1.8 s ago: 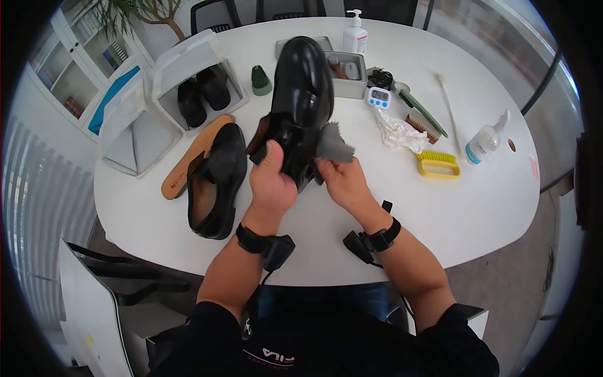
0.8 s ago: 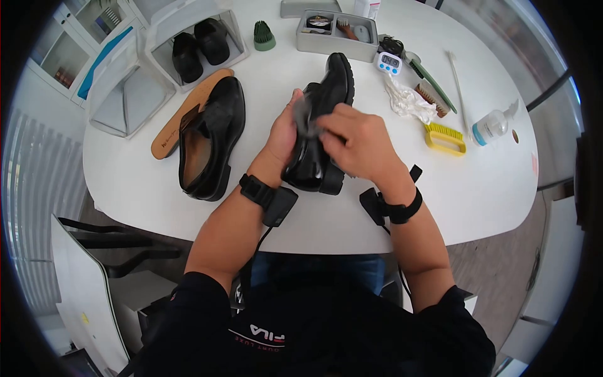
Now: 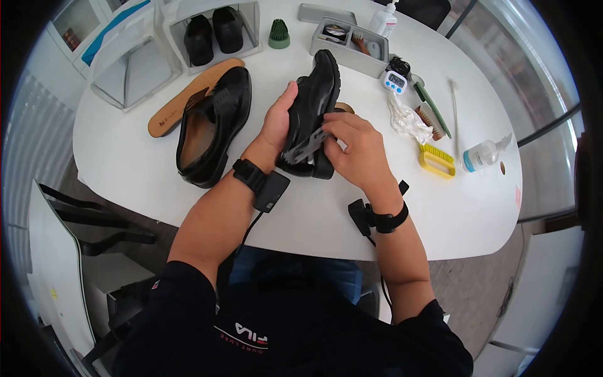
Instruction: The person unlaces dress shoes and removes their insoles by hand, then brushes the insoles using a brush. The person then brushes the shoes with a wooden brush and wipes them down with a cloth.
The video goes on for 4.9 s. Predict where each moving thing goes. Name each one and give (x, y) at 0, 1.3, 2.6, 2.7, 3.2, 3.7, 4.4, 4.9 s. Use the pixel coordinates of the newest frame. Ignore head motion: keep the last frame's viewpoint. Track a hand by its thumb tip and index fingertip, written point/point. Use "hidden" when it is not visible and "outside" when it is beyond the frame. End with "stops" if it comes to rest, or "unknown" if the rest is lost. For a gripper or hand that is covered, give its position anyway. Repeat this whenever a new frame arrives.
black leather dress shoe: (312, 111) (298, 97) (293, 77) (294, 77) (283, 78) (292, 69) (330, 96) (315, 87)
grey polishing cloth: (306, 147) (302, 110) (336, 114) (340, 111) (305, 122) (344, 139) (385, 102) (346, 132)
left hand: (292, 81)/(325, 87) (279, 78)/(296, 83) (313, 104)/(319, 110) (321, 110)/(330, 110) (293, 84)/(317, 90) (287, 78)/(316, 69) (304, 143)/(338, 118) (317, 124)/(321, 107)
right hand: (334, 136)/(329, 130) (330, 129)/(332, 121) (348, 116)/(350, 110) (348, 116)/(351, 110) (320, 138)/(321, 131) (359, 110)/(351, 104) (374, 111)/(368, 102) (343, 132)/(342, 110)

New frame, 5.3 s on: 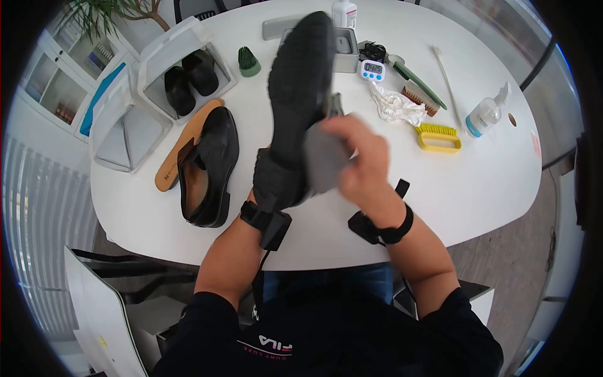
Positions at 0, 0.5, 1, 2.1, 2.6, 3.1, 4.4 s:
black leather dress shoe: (296, 111) (324, 133) (332, 138) (335, 143) (348, 174) (343, 161) (323, 149)
grey polishing cloth: (325, 156) (346, 126) (362, 112) (362, 118) (335, 119) (349, 87) (328, 112)
left hand: (309, 161)/(308, 140) (325, 178)/(329, 155) (328, 183)/(331, 161) (331, 174)/(340, 147) (343, 192)/(347, 168) (327, 176)/(343, 161) (296, 121)/(308, 134)
right hand: (326, 144)/(326, 123) (357, 123)/(359, 103) (378, 105)/(383, 88) (368, 104)/(367, 89) (355, 122)/(351, 109) (372, 98)/(372, 91) (350, 125)/(347, 113)

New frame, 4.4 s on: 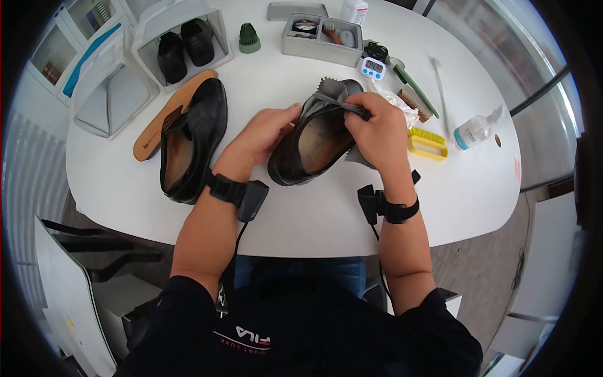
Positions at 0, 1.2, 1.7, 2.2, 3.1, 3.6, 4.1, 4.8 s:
black leather dress shoe: (318, 135) (306, 66) (287, 31) (260, 10) (285, 29) (286, 38) (287, 34) (262, 26)
grey polishing cloth: (332, 98) (389, 96) (340, 37) (294, 58) (306, 81) (308, 122) (251, 77) (303, 83)
left hand: (295, 103)/(303, 118) (309, 67)/(321, 51) (299, 49)/(305, 24) outside (251, 24)/(288, 10) (279, 31)/(311, 18) (291, 100)/(293, 74) (294, 53)/(297, 28)
right hand: (351, 115)/(350, 103) (408, 96)/(413, 92) (343, 74)/(351, 33) (299, 96)/(289, 73) (317, 89)/(309, 75) (330, 97)/(330, 92) (272, 124)/(282, 75) (274, 131)/(295, 103)

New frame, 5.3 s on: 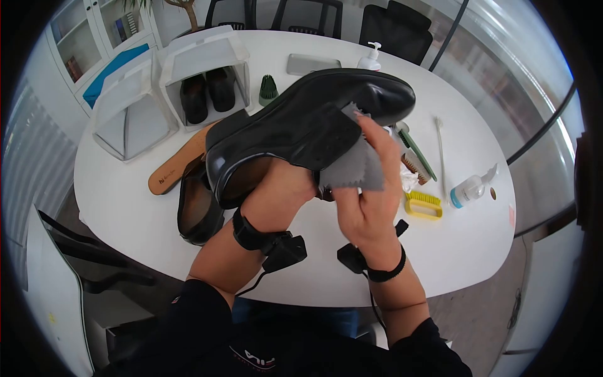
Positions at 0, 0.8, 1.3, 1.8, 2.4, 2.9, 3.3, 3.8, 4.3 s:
black leather dress shoe: (301, 127) (265, 96) (276, 86) (302, 106) (320, 127) (295, 158) (294, 159) (289, 154) (302, 118)
grey polishing cloth: (353, 162) (315, 168) (291, 187) (340, 150) (393, 122) (367, 138) (356, 120) (330, 132) (355, 111)
left hand: (308, 149)/(326, 120) (309, 154)/(314, 130) (317, 160)/(308, 133) (303, 156)/(309, 130) (347, 158)/(350, 127) (343, 149)/(347, 124) (347, 146)/(358, 125) (330, 132)/(351, 116) (307, 103)/(343, 95)
right hand: (324, 183)/(334, 147) (269, 241)/(282, 173) (266, 249)/(270, 192) (305, 218)/(304, 161) (354, 166)/(380, 115) (344, 195)/(344, 150) (343, 182)/(357, 132) (325, 178)/(340, 137) (361, 161)/(355, 114)

